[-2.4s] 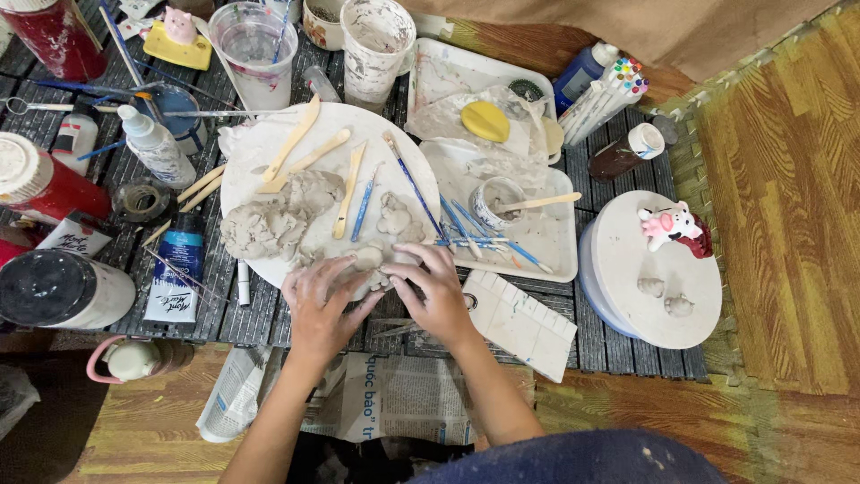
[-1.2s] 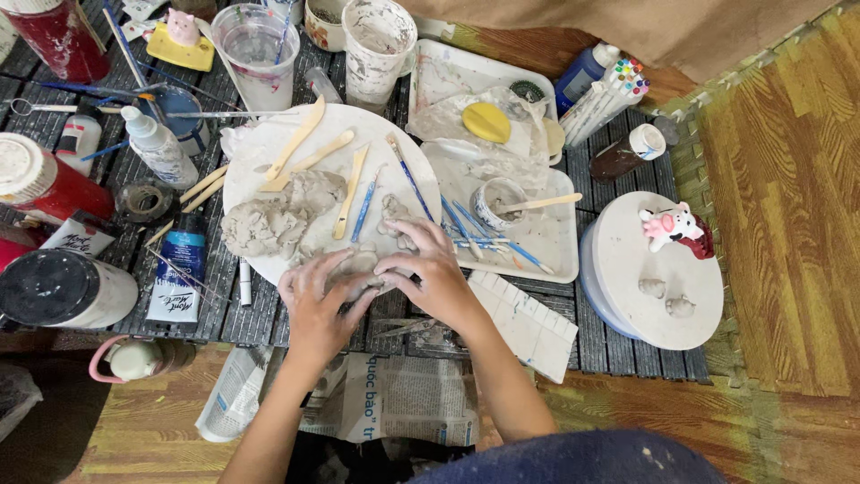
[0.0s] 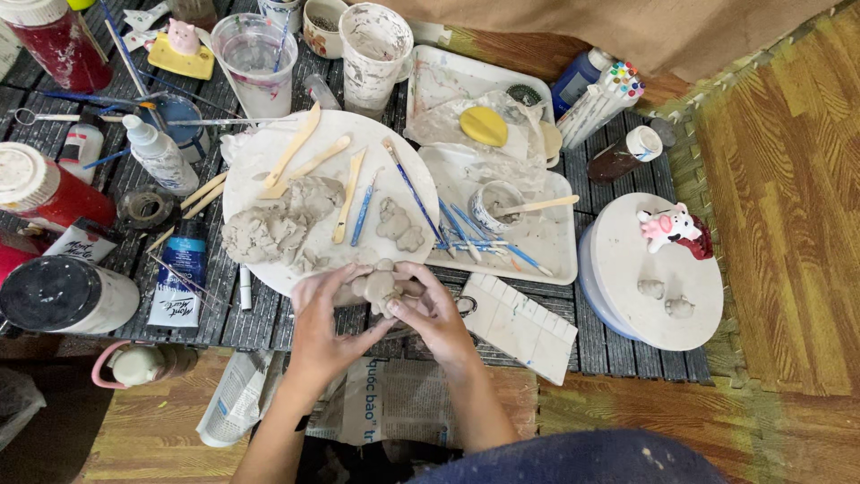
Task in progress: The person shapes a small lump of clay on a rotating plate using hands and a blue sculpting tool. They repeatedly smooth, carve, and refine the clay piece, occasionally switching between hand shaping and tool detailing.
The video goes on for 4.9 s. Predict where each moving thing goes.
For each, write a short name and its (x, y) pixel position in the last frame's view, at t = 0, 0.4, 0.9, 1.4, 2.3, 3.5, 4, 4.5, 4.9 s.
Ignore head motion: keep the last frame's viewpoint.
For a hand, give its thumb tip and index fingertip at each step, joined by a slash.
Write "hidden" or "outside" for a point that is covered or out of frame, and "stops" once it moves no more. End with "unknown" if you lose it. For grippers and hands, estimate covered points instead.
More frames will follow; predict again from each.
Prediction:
small grey clay figure: (378, 288) (381, 295) (387, 294) (386, 295) (388, 300) (398, 303) (396, 303) (388, 304) (385, 306)
left hand: (386, 323)/(351, 268) (390, 329)/(369, 277) (392, 326)/(373, 276) (393, 323)/(368, 275) (397, 326)/(373, 285) (394, 328)/(383, 295) (395, 328)/(383, 292) (401, 332)/(375, 290) (401, 334)/(371, 290)
right hand: (393, 304)/(395, 268) (391, 312)/(392, 278) (393, 318)/(398, 278) (398, 322)/(398, 277) (408, 315)/(400, 283) (403, 319)/(400, 283) (406, 318)/(399, 284) (414, 321)/(399, 287) (408, 316)/(398, 289)

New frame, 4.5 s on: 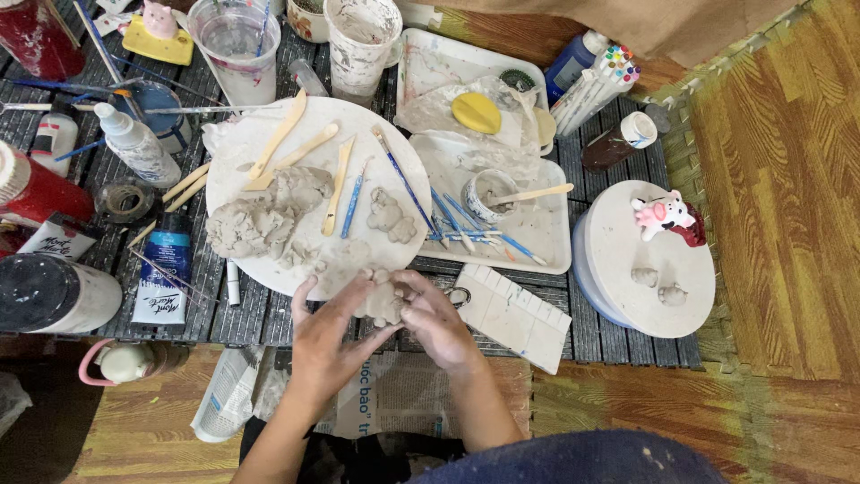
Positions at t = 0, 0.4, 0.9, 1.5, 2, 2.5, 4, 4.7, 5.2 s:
small grey clay figure: (380, 298) (377, 300) (349, 266) (338, 261) stops
tiny pinch of grey clay: hidden hidden hidden hidden (325, 221) (390, 253) (380, 288) (367, 299) (365, 303)
left hand: (394, 326)/(366, 285) (393, 329)/(361, 285) (363, 297)/(337, 251) (301, 278)/(264, 246) (279, 274)/(261, 252) (302, 294)/(296, 272) (326, 304)/(334, 284) (362, 306)/(360, 295) (323, 284)/(321, 277)
right hand: (407, 314)/(391, 281) (401, 310)/(390, 282) (385, 271)/(379, 246) (290, 221)/(290, 208) (329, 225)/(339, 222) (402, 261)/(393, 250) (390, 284)/(389, 283) (369, 301)/(365, 297) (373, 306)/(370, 296)

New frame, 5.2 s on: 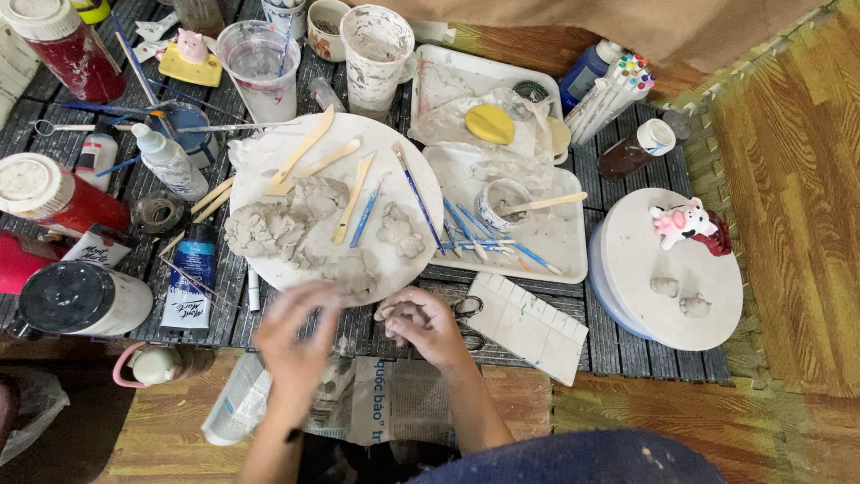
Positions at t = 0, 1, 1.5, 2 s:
left hand: (340, 297)/(339, 290) (385, 318)/(388, 293) (382, 320)/(383, 308) (376, 315)/(376, 304)
right hand: (391, 319)/(388, 309) (397, 312)/(400, 291) (399, 319)/(399, 308) (395, 317)/(405, 311)

